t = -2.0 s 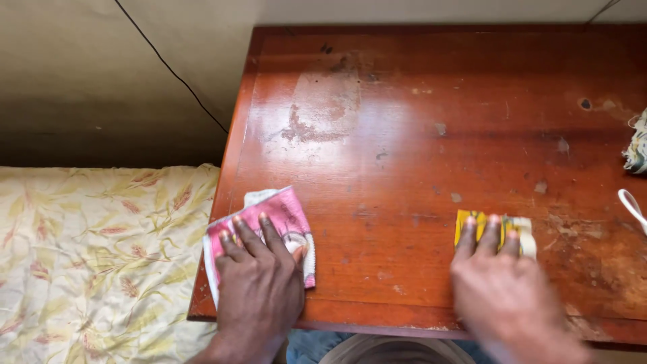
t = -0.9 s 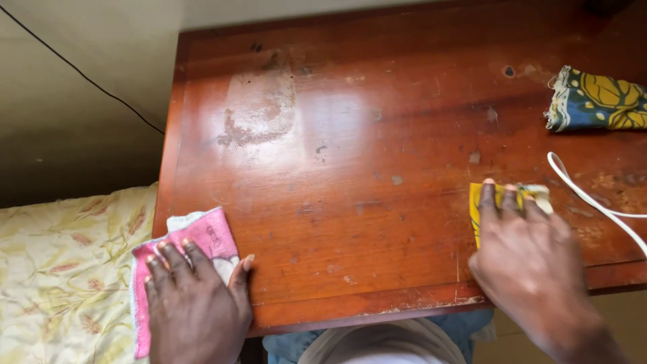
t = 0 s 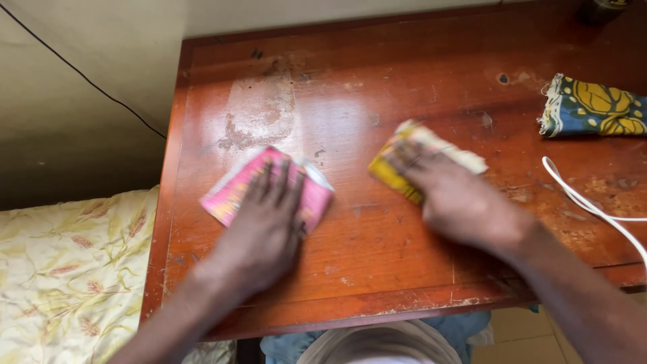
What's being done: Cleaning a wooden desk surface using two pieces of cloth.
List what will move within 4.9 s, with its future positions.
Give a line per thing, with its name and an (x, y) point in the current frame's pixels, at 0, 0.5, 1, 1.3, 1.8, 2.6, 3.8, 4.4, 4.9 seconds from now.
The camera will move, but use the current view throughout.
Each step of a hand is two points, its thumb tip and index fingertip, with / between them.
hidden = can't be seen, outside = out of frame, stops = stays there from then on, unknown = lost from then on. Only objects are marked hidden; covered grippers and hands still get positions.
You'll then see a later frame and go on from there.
pink printed cloth: (268, 194) (252, 224) (289, 135) (296, 180) (298, 288) (298, 276) (308, 246) (330, 275) (297, 259)
yellow and cream patterned cloth: (423, 162) (484, 193) (440, 102) (461, 151) (436, 271) (419, 253) (408, 219) (409, 241) (402, 252)
left hand: (301, 213)/(293, 166) (286, 246)/(286, 200) (321, 151)/(318, 117) (320, 201)/(327, 161) (350, 338)/(342, 276) (339, 314)/(349, 264) (348, 273)/(303, 205) (328, 314)/(358, 270) (302, 281)/(297, 224)
right hand: (431, 194)/(385, 152) (498, 223)/(436, 175) (440, 118)/(404, 90) (472, 186)/(418, 142) (412, 326)/(390, 282) (456, 217)/(456, 169) (412, 234)/(387, 202) (411, 259)/(377, 236) (397, 283)/(369, 246)

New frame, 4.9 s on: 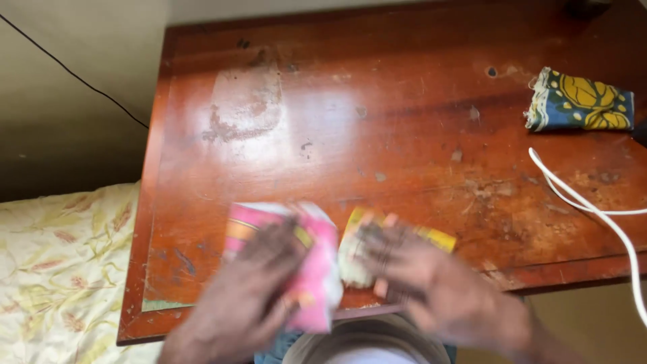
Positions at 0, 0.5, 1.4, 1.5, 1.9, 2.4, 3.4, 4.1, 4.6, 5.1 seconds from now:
pink printed cloth: (284, 259) (230, 232) (289, 245) (265, 227) (259, 147) (281, 117) (228, 109) (299, 132) (207, 105) (219, 104)
yellow and cream patterned cloth: (389, 251) (421, 200) (375, 218) (389, 193) (394, 116) (347, 117) (399, 84) (349, 113) (408, 78) (411, 77)
left hand: (290, 280)/(284, 224) (242, 250)/(241, 216) (300, 270)/(312, 218) (281, 244)/(279, 199) (287, 147)/(264, 112) (302, 123)/(290, 89) (255, 104)/(233, 80) (313, 137)/(327, 111) (226, 103)/(217, 72) (238, 99)/(227, 72)
right hand: (385, 282)/(356, 245) (412, 227)/(396, 189) (378, 239)/(357, 198) (384, 214)/(375, 171) (373, 123)/(385, 87) (334, 134)/(332, 98) (378, 86)/(394, 55) (343, 114)/(335, 86) (401, 75)/(407, 47) (397, 74)/(412, 48)

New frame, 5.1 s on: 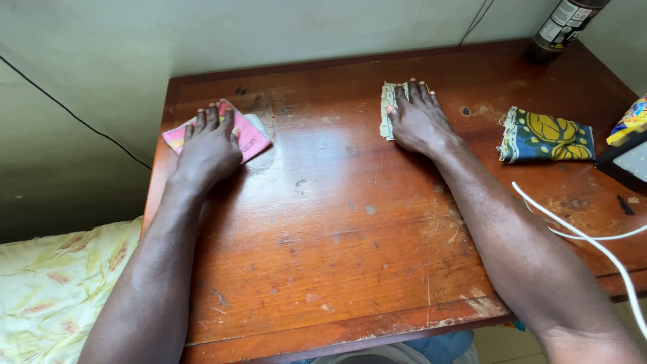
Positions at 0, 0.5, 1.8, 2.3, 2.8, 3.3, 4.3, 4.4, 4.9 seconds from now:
pink printed cloth: (217, 135) (244, 138) (278, 317) (160, 341) (247, 320) (263, 328) (203, 328) (235, 318) (243, 228)
yellow and cream patterned cloth: (402, 109) (379, 121) (374, 282) (463, 289) (358, 306) (375, 316) (440, 297) (425, 302) (350, 235)
left hand: (235, 130)/(226, 105) (262, 138)/(258, 110) (318, 357)/(311, 281) outside/(176, 305) (278, 336)/(257, 290) outside/(285, 307) (245, 338)/(223, 291) (280, 332)/(251, 280) (285, 230)/(246, 185)
right hand: (389, 107)/(402, 83) (368, 119)/(375, 93) (377, 299)/(348, 253) (472, 324)/(449, 264) outside/(347, 284) outside/(362, 306) (433, 356)/(432, 280) outside/(417, 282) (341, 254)/(330, 206)

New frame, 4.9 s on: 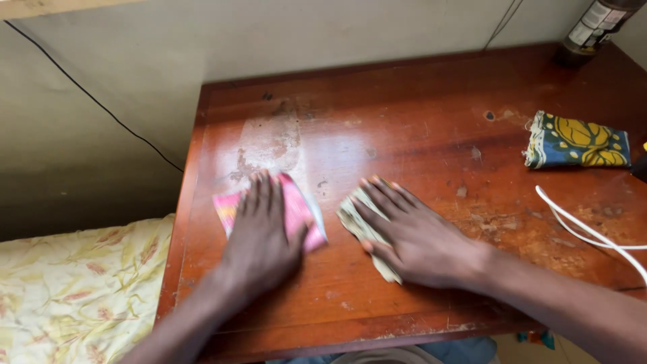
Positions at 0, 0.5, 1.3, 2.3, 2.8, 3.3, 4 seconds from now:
pink printed cloth: (270, 214) (240, 133) (228, 101) (226, 96) (232, 112) (269, 166) (338, 298)
yellow and cream patterned cloth: (371, 224) (298, 134) (278, 98) (265, 89) (276, 109) (316, 169) (409, 296)
left hand: (309, 218)/(274, 176) (275, 134)/(245, 108) (260, 92)/(227, 75) (250, 90)/(231, 76) (259, 112)/(249, 88) (294, 176)/(287, 139) (388, 339)/(366, 268)
right hand: (362, 242)/(352, 197) (291, 143)/(294, 111) (270, 98)/(272, 78) (261, 98)/(261, 78) (263, 115)/(268, 93) (298, 186)/(303, 148) (404, 336)/(391, 276)

